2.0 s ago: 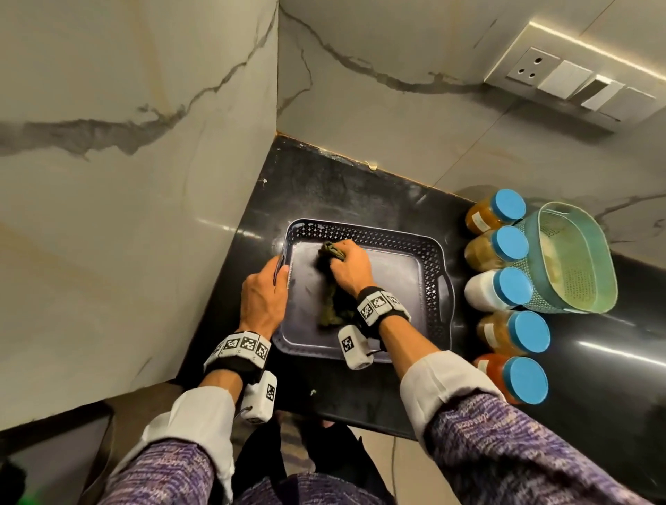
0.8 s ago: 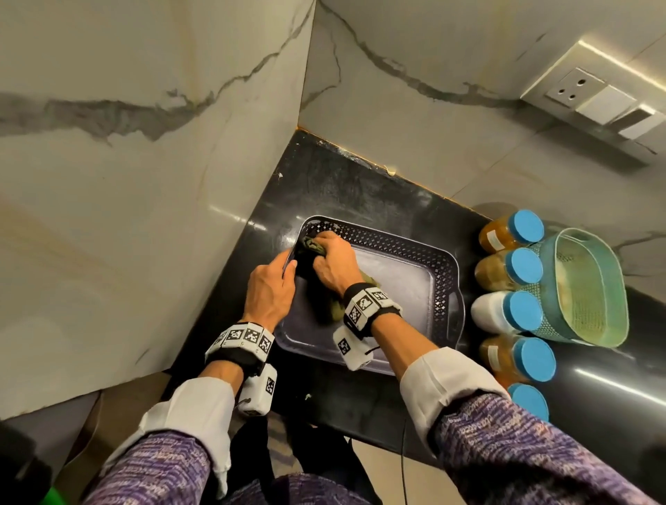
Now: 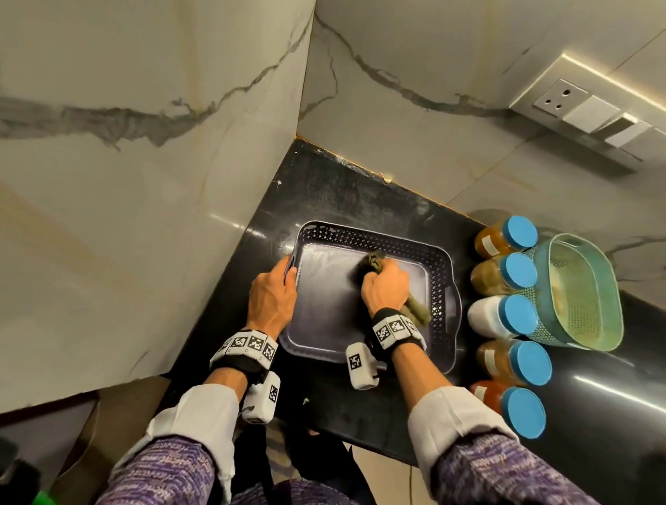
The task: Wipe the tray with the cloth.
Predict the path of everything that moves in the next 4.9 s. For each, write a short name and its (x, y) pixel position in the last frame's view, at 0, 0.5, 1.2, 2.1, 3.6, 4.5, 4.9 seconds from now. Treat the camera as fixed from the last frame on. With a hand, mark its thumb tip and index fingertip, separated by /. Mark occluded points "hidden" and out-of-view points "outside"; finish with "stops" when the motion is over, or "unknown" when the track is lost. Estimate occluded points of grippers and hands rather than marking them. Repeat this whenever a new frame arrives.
dark plastic tray: (366, 297) (367, 285) (363, 278) (341, 267) (360, 270) (361, 269) (377, 279)
olive green cloth: (398, 288) (345, 269) (349, 307) (445, 313) (442, 317) (398, 327) (417, 326)
left hand: (291, 266)/(293, 256) (288, 265)/(291, 252) (286, 256)/(286, 251) (287, 310)/(264, 289) (330, 334)/(324, 325) (335, 322)/(329, 294) (305, 352)/(313, 318)
right hand: (374, 278)/(371, 267) (306, 267)/(299, 253) (367, 322)/(340, 309) (390, 307)/(394, 303) (397, 321)/(406, 321) (342, 330)/(357, 339) (365, 340)/(370, 335)

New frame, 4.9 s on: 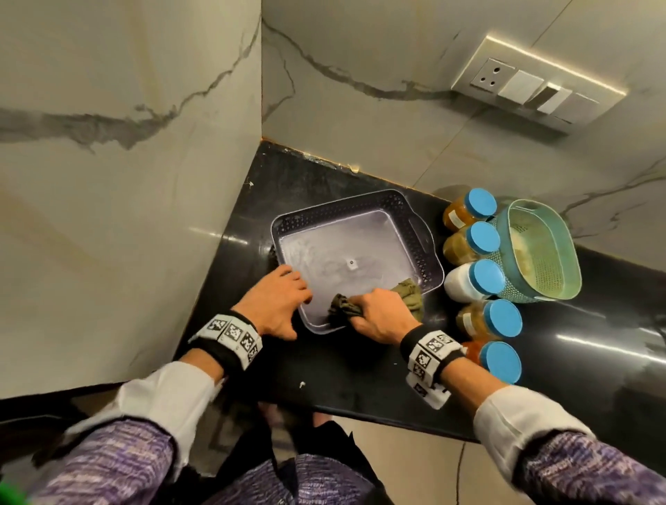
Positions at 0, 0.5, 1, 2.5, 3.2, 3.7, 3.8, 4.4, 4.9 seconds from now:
dark plastic tray: (354, 260) (348, 259) (331, 243) (330, 256) (316, 252) (332, 266) (336, 269) (337, 269) (352, 275)
olive green cloth: (395, 299) (393, 314) (370, 313) (405, 295) (380, 318) (425, 299) (422, 312) (403, 319) (376, 320)
left hand: (295, 338)/(299, 306) (294, 304)/(291, 297) (304, 308)/(295, 303) (304, 327)/(301, 309) (315, 316)/(312, 298) (308, 336)/(291, 332) (308, 337)/(294, 330) (297, 352)/(299, 334) (297, 344)/(296, 330)
right hand: (349, 318)/(354, 314) (343, 329)/(357, 333) (318, 307)/(327, 316) (358, 314)/(368, 314) (321, 321)/(332, 331) (373, 314)/(385, 321) (365, 317)/(379, 327) (349, 314)/(357, 319) (349, 346)/(334, 327)

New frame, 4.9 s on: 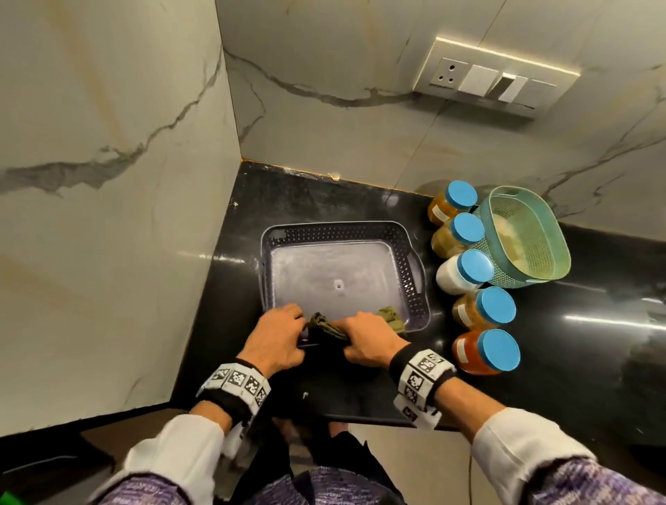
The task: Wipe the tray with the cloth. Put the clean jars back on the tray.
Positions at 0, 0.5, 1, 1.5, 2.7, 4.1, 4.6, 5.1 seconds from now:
dark plastic tray: (341, 281) (340, 281) (334, 270) (321, 268) (334, 290) (321, 281) stops
olive green cloth: (369, 322) (389, 315) (363, 329) (331, 327) (317, 296) (437, 295) (545, 256) (512, 241)
left hand: (295, 355)/(293, 342) (291, 329)/(288, 308) (294, 331)/(286, 309) (300, 345)/(287, 329) (254, 329)/(271, 285) (441, 287)/(440, 270) (557, 270)/(538, 241) (490, 266)/(481, 249)
right hand: (346, 351)/(330, 334) (365, 345)/(354, 339) (318, 326)/(326, 335) (307, 319)/(308, 330) (328, 283)/(311, 284) (463, 293)/(465, 282) (574, 260)/(576, 250) (552, 239)/(547, 232)

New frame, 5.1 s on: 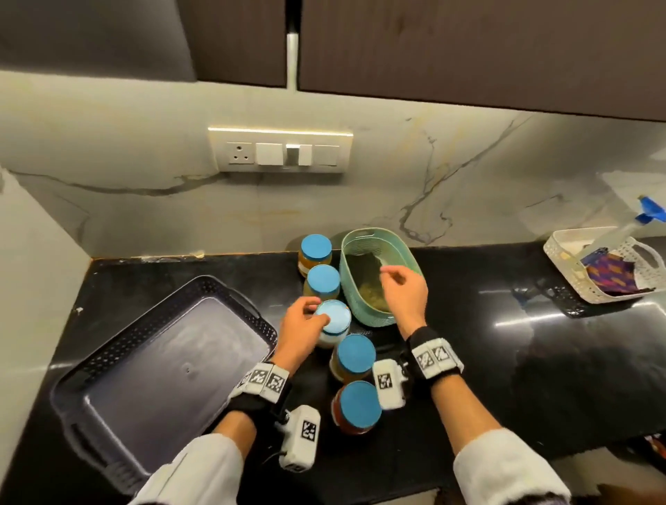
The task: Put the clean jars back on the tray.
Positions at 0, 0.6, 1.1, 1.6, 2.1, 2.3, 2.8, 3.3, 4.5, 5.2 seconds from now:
dark plastic tray: (172, 380) (173, 376) (145, 323) (135, 298) stops
blue-lidded jar with brown contents: (352, 359) (352, 359) (352, 359) (352, 359) (352, 359) (352, 359) (363, 359) (355, 350) (103, 257) (103, 253)
blue-lidded jar with red contents: (356, 407) (356, 407) (356, 407) (356, 407) (356, 407) (356, 407) (357, 403) (374, 392) (139, 263) (132, 255)
left hand: (330, 318)/(323, 302) (113, 447)/(77, 438) (88, 371)/(51, 343) (99, 361)/(101, 347) (158, 352)/(165, 332) (244, 364)/(257, 341) (352, 380)/(379, 346) (355, 378)/(368, 332) (111, 266)/(101, 239) (101, 272)/(99, 230)
right hand: (384, 276)/(381, 270) (264, 345)/(273, 337) (241, 345)/(232, 344) (219, 328)/(212, 325) (256, 340)/(258, 335) (325, 361)/(323, 350) (332, 407)/(370, 381) (349, 401)/(386, 373) (123, 270)/(146, 246) (120, 268)/(144, 230)

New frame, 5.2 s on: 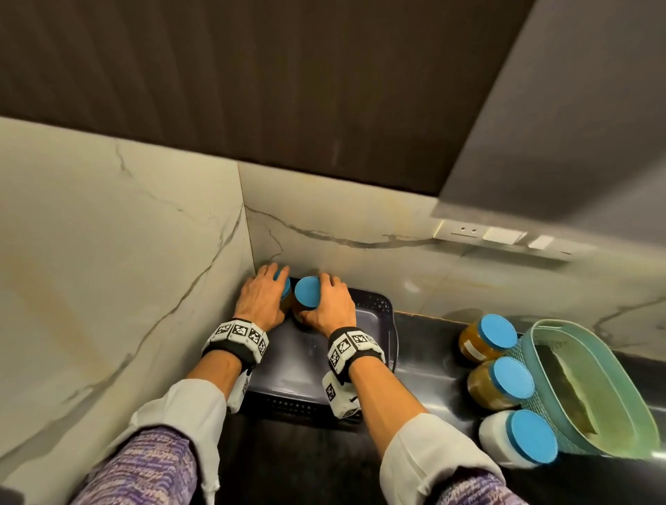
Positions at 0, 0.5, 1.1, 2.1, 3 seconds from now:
blue-lidded jar with amber contents: (487, 338) (487, 338) (495, 335) (374, 303) (265, 330)
blue-lidded jar with yellowish contents: (499, 383) (499, 383) (497, 378) (414, 317) (297, 337)
left hand: (278, 310)/(283, 266) (370, 354)/(373, 320) (501, 357)/(519, 323) (394, 338)/(392, 290) (268, 353)/(273, 310)
right hand: (297, 311)/(321, 274) (424, 368)/(428, 351) (502, 393)/(521, 363) (408, 335)/(435, 298) (289, 351)/(306, 315)

